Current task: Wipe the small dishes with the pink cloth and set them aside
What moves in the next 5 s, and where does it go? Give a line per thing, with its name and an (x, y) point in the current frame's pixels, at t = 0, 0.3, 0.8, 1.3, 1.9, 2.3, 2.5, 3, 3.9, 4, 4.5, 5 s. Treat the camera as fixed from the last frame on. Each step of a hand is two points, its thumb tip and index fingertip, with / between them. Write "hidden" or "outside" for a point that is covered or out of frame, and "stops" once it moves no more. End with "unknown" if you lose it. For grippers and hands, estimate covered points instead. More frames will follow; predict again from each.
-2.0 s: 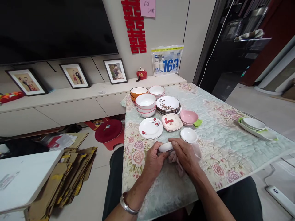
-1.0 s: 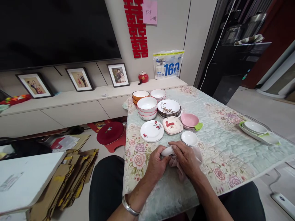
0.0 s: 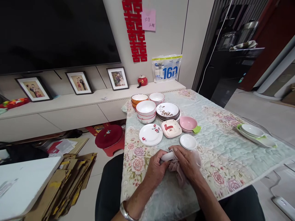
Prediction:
small white dish: (168, 157) (167, 155) (167, 155) (171, 139) (165, 136) (168, 141) (165, 139) (162, 137) (165, 138) (165, 137) (167, 138) (167, 142)
pink cloth: (178, 170) (177, 169) (177, 169) (181, 158) (174, 156) (178, 156) (173, 157) (172, 157) (173, 158) (173, 159) (176, 155) (175, 157)
left hand: (170, 162)/(170, 160) (169, 161)/(168, 158) (171, 161)/(169, 160) (171, 138)/(173, 133) (164, 138)/(164, 134) (169, 143)/(168, 140) (166, 140)/(168, 134) (162, 137)/(162, 133) (165, 139)/(165, 135) (166, 140)/(166, 137) (167, 141)/(167, 137) (170, 142)/(170, 144)
right hand: (174, 148)/(169, 151) (174, 148)/(168, 148) (174, 148)/(168, 148) (178, 133)/(174, 132) (171, 134)/(168, 128) (174, 131)/(172, 135) (170, 137)/(165, 130) (169, 139)/(164, 137) (171, 140)/(170, 142) (169, 142)/(167, 144) (175, 136)/(175, 137) (172, 139)/(171, 141)

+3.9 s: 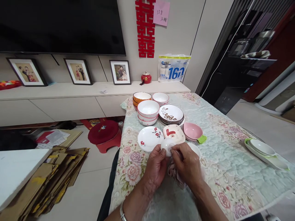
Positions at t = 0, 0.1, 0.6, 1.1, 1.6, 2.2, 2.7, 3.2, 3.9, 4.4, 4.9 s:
small white dish: (168, 147) (168, 146) (171, 148) (170, 152) (173, 151) (172, 153) (171, 153) (172, 149) (170, 147) (171, 147) (173, 150)
pink cloth: (175, 171) (175, 173) (180, 169) (179, 172) (182, 171) (181, 172) (179, 173) (181, 172) (176, 173) (176, 174) (179, 172)
left hand: (169, 149)/(168, 144) (169, 150)/(169, 145) (171, 153)/(170, 147) (175, 154)/(173, 155) (169, 153)/(169, 150) (176, 157)/(175, 154) (177, 157)/(174, 155) (173, 154)/(172, 148) (171, 152)/(169, 151) (170, 151)/(168, 153) (173, 153)/(172, 151)
right hand: (175, 150)/(173, 152) (172, 152)/(170, 154) (180, 146)/(179, 147) (177, 150)/(175, 151) (183, 146)/(181, 147) (180, 148)/(179, 149) (178, 150)/(176, 151) (182, 148)/(182, 147) (176, 152)/(174, 155) (175, 153)/(172, 155) (181, 148)/(180, 149)

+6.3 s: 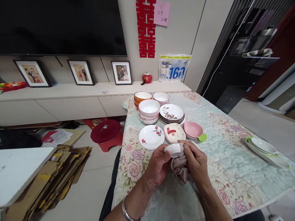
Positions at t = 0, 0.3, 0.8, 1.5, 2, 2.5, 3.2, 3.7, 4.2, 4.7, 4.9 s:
small white dish: (174, 150) (165, 142) (176, 150) (224, 145) (266, 143) (264, 142) (265, 145) stops
small white dish: (194, 148) (194, 148) (194, 148) (194, 148) (194, 148) (194, 148) (194, 148) (191, 149) (181, 150) (166, 144) (167, 145)
pink cloth: (181, 168) (175, 169) (180, 169) (186, 168) (189, 171) (188, 171) (194, 180) (187, 178) (187, 178) (179, 177) (177, 179)
left hand: (172, 152)/(173, 149) (161, 144)/(161, 137) (178, 156)/(178, 153) (184, 171)/(178, 148) (182, 172)/(189, 166) (177, 173)/(187, 168) (184, 185)/(196, 178) (181, 160)/(181, 157) (166, 142)/(175, 142) (156, 138)/(163, 134) (159, 139)/(164, 135)
right hand: (184, 145)/(179, 142) (175, 150)/(170, 148) (187, 156)/(184, 149) (223, 154)/(219, 152) (272, 147)/(267, 146) (266, 149)/(260, 150) (206, 149)/(205, 155) (198, 147)/(199, 151) (187, 145)/(188, 150) (179, 169)/(177, 166) (180, 174)/(176, 177)

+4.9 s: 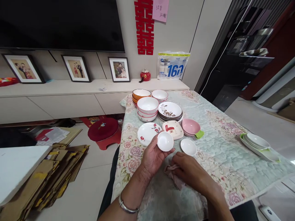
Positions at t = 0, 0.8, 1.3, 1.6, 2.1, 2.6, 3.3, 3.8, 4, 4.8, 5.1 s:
small white dish: (165, 141) (171, 146) (170, 146) (172, 149) (173, 149) (172, 148) (169, 145) (174, 147) (173, 146) (173, 148) (175, 151)
pink cloth: (175, 174) (175, 164) (175, 163) (175, 163) (176, 164) (176, 165) (172, 163) (184, 162) (183, 161) (181, 162) (182, 165)
left hand: (158, 136)/(162, 132) (173, 147)/(175, 139) (169, 144)/(171, 138) (172, 146)/(177, 141) (176, 150)/(178, 142) (177, 152)/(176, 140) (166, 142)/(169, 135) (175, 150)/(171, 147) (176, 151)/(172, 148) (179, 155)/(175, 152) (179, 154)/(177, 154)
right hand: (178, 169)/(175, 173) (176, 147)/(172, 147) (174, 151)/(169, 151) (176, 147)/(173, 148) (179, 146)/(177, 149) (175, 147)/(173, 147) (170, 155)/(168, 152) (182, 147)/(181, 142) (182, 146)/(181, 139) (182, 145)/(179, 138) (184, 146)/(179, 143)

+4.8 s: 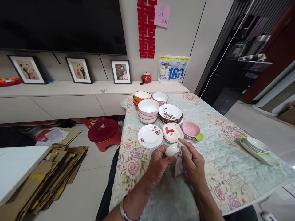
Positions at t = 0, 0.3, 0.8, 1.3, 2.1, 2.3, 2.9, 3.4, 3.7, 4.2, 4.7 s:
small white dish: (172, 150) (175, 153) (170, 153) (176, 151) (175, 153) (175, 154) (171, 154) (175, 155) (172, 159) (175, 156) (174, 155)
pink cloth: (181, 165) (182, 168) (174, 172) (183, 166) (179, 168) (179, 170) (177, 173) (181, 171) (178, 174) (180, 172) (180, 172)
left hand: (178, 157)/(175, 154) (179, 157)/(177, 156) (180, 156)/(180, 154) (179, 157)/(176, 155) (179, 159)/(176, 157) (181, 158)/(177, 159) (174, 156)/(174, 154) (178, 160)/(178, 155) (178, 161)/(178, 161) (177, 160)/(176, 159) (177, 160)/(175, 157)
right hand: (182, 148)/(179, 140) (183, 148)/(179, 145) (175, 154)/(168, 147) (187, 145)/(182, 141) (185, 149)/(180, 141) (181, 151)/(176, 146) (178, 152)/(173, 143) (184, 149)/(178, 144) (178, 153)/(173, 149) (186, 148)/(177, 148) (184, 149)/(177, 149)

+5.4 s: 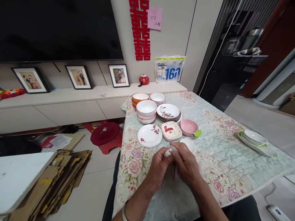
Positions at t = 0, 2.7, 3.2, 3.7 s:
left hand: (175, 155)/(173, 156) (164, 149)/(167, 141) (168, 150)/(165, 140) unknown
right hand: (175, 151)/(170, 144) (167, 163)/(163, 158) (169, 159)/(166, 155) (169, 160)/(166, 159)

